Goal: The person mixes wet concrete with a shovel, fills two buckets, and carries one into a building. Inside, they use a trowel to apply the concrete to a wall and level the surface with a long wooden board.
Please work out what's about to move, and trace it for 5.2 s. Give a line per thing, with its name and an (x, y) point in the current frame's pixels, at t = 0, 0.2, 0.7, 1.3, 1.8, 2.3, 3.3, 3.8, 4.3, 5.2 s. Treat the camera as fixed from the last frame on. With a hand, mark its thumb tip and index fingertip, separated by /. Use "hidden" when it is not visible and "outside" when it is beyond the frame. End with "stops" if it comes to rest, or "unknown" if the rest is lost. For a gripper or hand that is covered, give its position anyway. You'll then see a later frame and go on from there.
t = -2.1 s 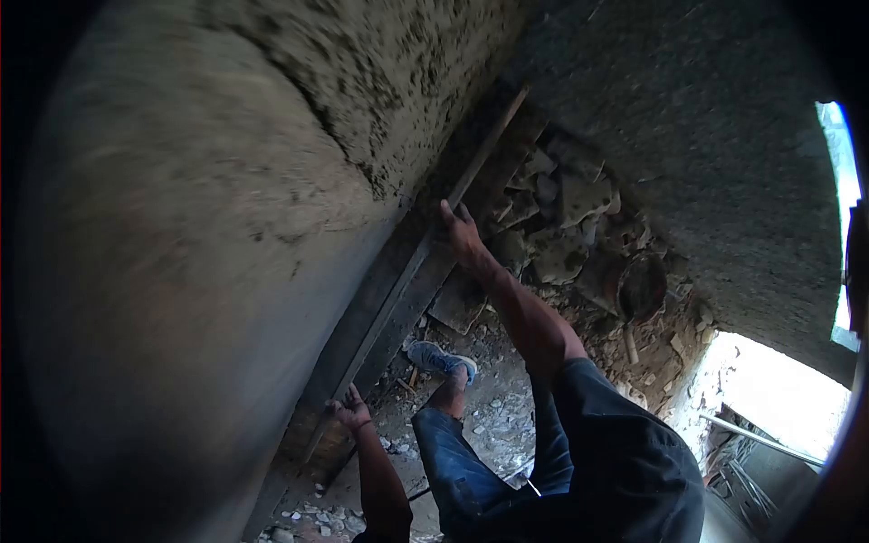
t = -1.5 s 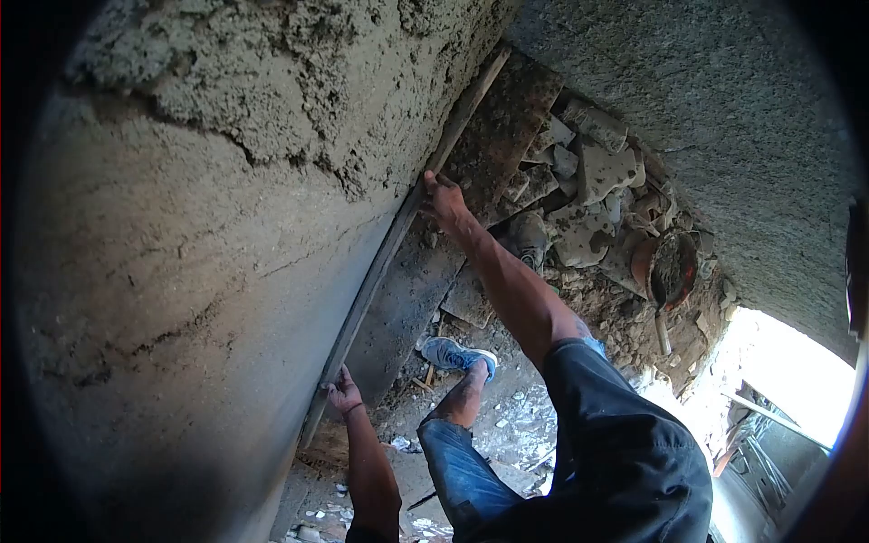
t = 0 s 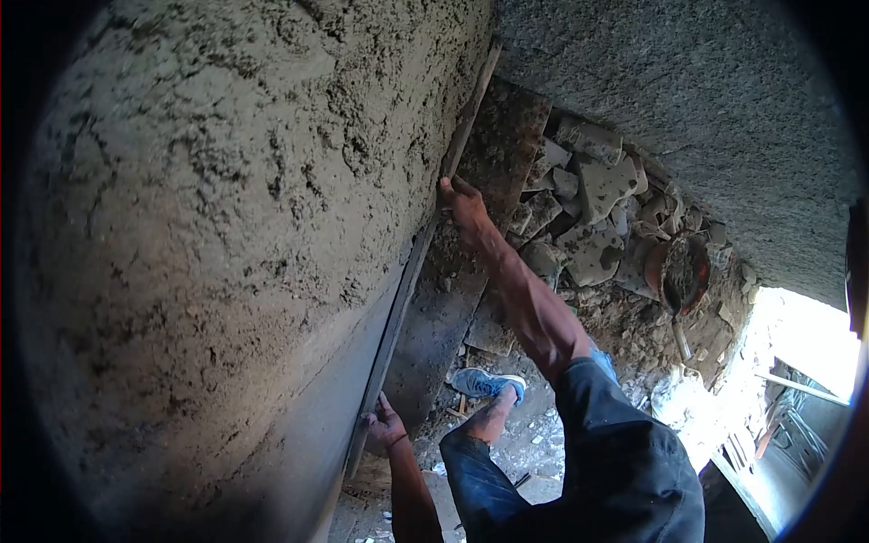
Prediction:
long wooden screed board: (411, 271) (410, 271) (408, 273) (409, 272) (390, 308) (401, 294) (418, 261) (404, 282) (415, 260) (400, 279)
left hand: (362, 408)/(361, 397) (362, 405)/(359, 392) (359, 416)/(353, 406) (360, 404)/(356, 391) (342, 446)/(338, 430) (353, 422)/(352, 406) (365, 401)/(364, 388) (346, 432)/(348, 416) (352, 414)/(355, 396) (332, 438)/(337, 420)
right hand: (445, 175)/(444, 173) (442, 171)/(436, 178) (442, 174)/(438, 177) (439, 168)/(439, 171) (427, 185)/(429, 187) (438, 190)/(435, 189) (451, 153)/(449, 154) (444, 155)/(448, 152) (459, 141)/(452, 148) (459, 138)/(452, 144)

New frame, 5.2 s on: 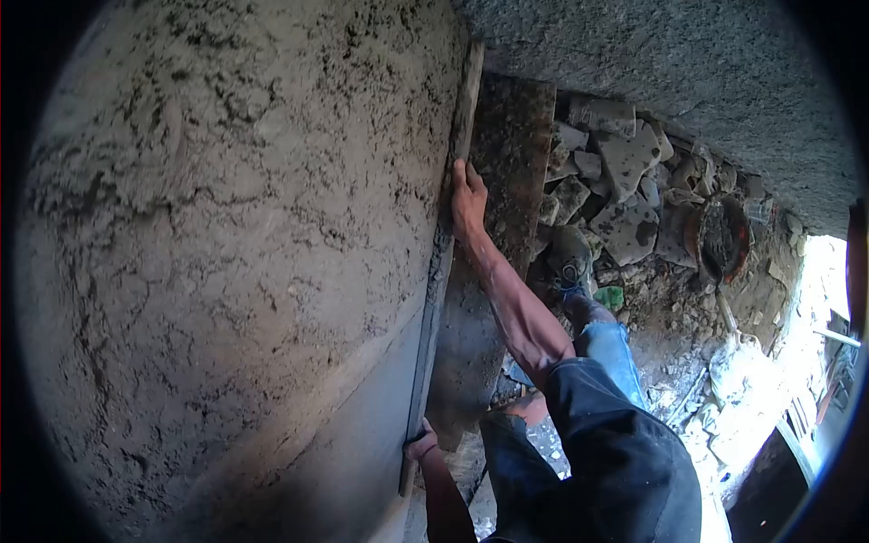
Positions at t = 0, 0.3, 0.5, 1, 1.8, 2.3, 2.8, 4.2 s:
long wooden screed board: (436, 292) (422, 313) (424, 308) (430, 292) (434, 305) (437, 293) (431, 301) (437, 307)
left hand: (396, 437)/(401, 421) (395, 443)/(395, 443) (391, 451)/(396, 434) (399, 444)/(402, 428) (396, 448)/(400, 435) (394, 443)/(400, 429) (400, 438)/(401, 427) (401, 434)/(406, 421)
right hand: (456, 159)/(455, 163) (432, 167)/(436, 174) (441, 153)/(445, 156) (453, 144)/(454, 151) (454, 177)/(461, 182) (455, 178)/(459, 185) (447, 175)/(458, 178) (459, 193)/(460, 197)

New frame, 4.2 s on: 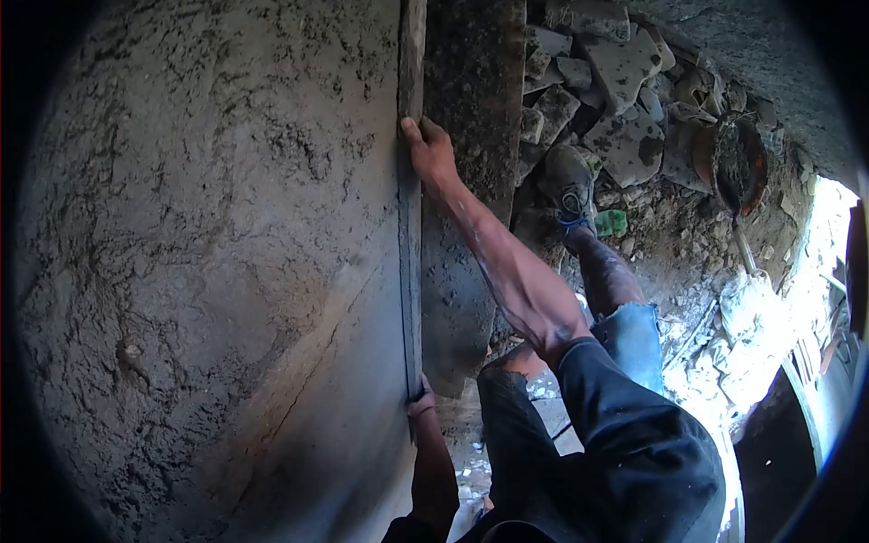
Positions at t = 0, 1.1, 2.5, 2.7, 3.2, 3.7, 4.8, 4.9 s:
long wooden screed board: (410, 255) (402, 234) (389, 283) (387, 285) (376, 328) (361, 347) (360, 342) (350, 353)
left hand: (399, 393)/(401, 378) (394, 387)/(396, 372) (382, 409)/(387, 397) (401, 420)/(403, 410) (398, 449)/(395, 433) (389, 463)/(389, 449) (394, 459)/(391, 444) (400, 460)/(394, 449)
right hand: (408, 118)/(414, 123) (383, 57)/(397, 68) (338, 37)/(360, 49) (359, 48)/(378, 60) (306, 63)/(334, 81) (205, 94)/(226, 119) (297, 40)/(318, 43) (236, 38)/(252, 44)

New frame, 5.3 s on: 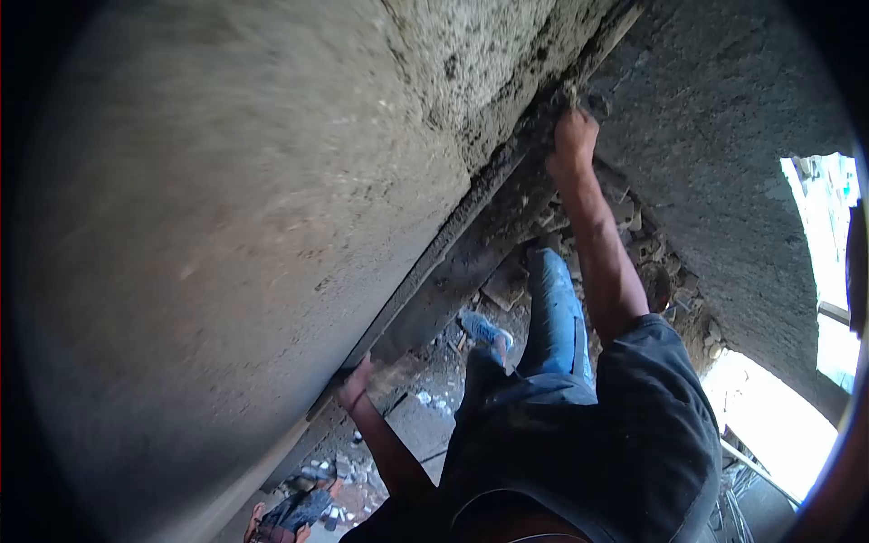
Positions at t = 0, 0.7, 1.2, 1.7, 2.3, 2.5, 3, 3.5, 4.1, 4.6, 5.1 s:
long wooden screed board: (443, 244) (460, 226) (434, 231) (458, 242) (475, 219) (475, 216) (465, 220) (434, 212) (426, 334) (335, 483) (299, 460)
left hand: (345, 367)/(349, 353) (368, 342)/(361, 330) (320, 393)/(326, 381) (351, 353)/(358, 339) (387, 305)/(393, 297) (387, 302)/(394, 295) (357, 331)/(365, 318) (335, 362)/(344, 343) (303, 437)/(310, 417) (267, 526)/(261, 515) (289, 454)/(278, 450)
right hand: (564, 95)/(550, 93) (551, 113)/(544, 114) (613, 14)/(590, 30) (532, 153)/(528, 152) (526, 162)/(522, 159) (531, 146)/(525, 147) (544, 123)/(537, 124) outside/(602, 13) (623, 119)/(609, 132) (484, 260)/(482, 261) (545, 313)/(557, 291)

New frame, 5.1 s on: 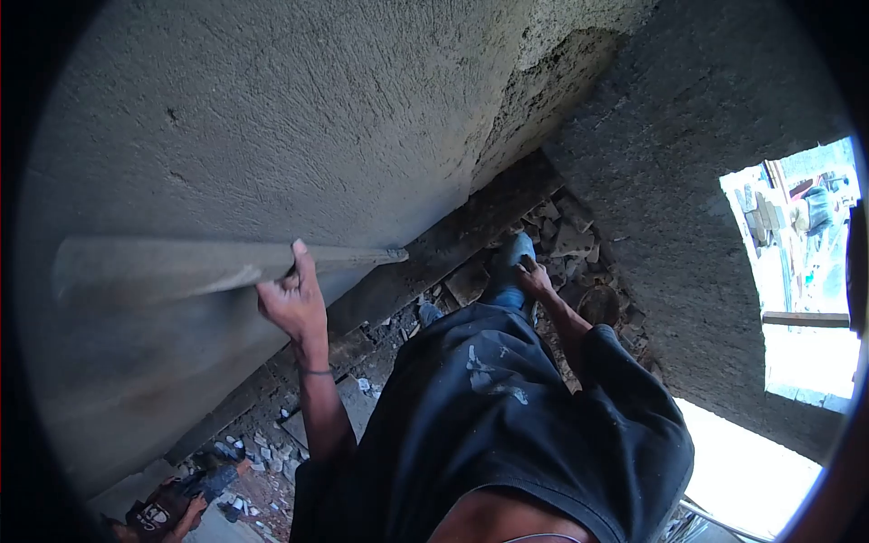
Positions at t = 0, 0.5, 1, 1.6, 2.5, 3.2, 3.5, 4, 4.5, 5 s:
long wooden screed board: (301, 259) (344, 255) (390, 238) (361, 248) (409, 245) (458, 160) (460, 154) (448, 173) (444, 172) (443, 145)
left hand: (301, 240)/(283, 246) (335, 232)/(306, 229) (378, 211)/(340, 206) (376, 233)/(348, 234) (172, 409)/(177, 390) (299, 258)/(303, 264) (297, 259)/(302, 253) (296, 269)/(303, 263) (286, 278)/(297, 265) (263, 277)/(274, 270)
right hand: (517, 264)/(527, 254) (534, 283)/(530, 279) (514, 301)/(522, 282) (530, 226)/(541, 220) (532, 160)/(507, 160) (579, 81)/(577, 78) (576, 85)/(578, 77) (552, 107)/(552, 101) (561, 90)/(557, 88) (585, 60)/(578, 59)

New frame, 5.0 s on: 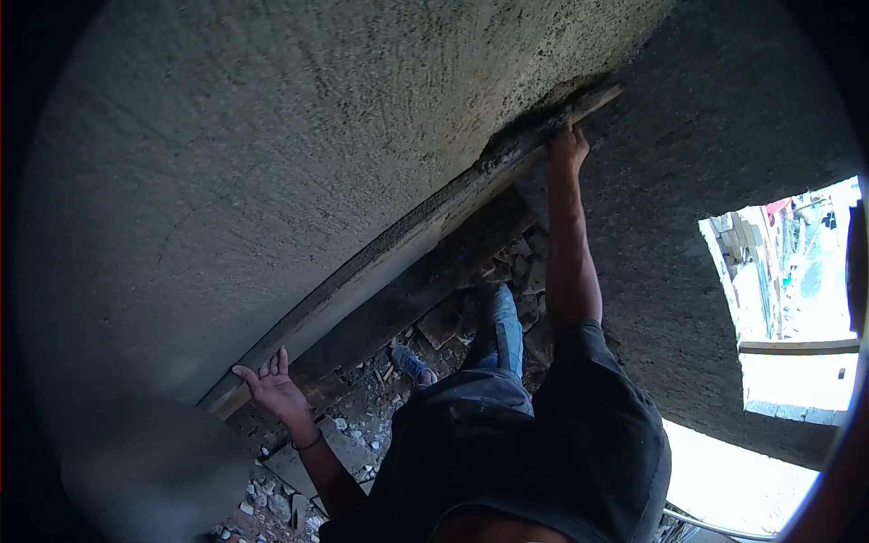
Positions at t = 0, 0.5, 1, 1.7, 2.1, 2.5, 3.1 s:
long wooden screed board: (409, 232) (406, 276) (291, 386) (270, 424) (227, 475) (231, 433) (221, 449)
left hand: (236, 368)/(245, 352) (257, 380)/(257, 376) (274, 384)/(258, 405) (255, 420)/(226, 428) (190, 475)/(186, 484) (214, 417)/(207, 433) (202, 440)/(197, 453)
right hand: (566, 115)/(559, 112) (500, 204)/(499, 202) (432, 280)/(428, 274) (501, 337)/(511, 327) unknown

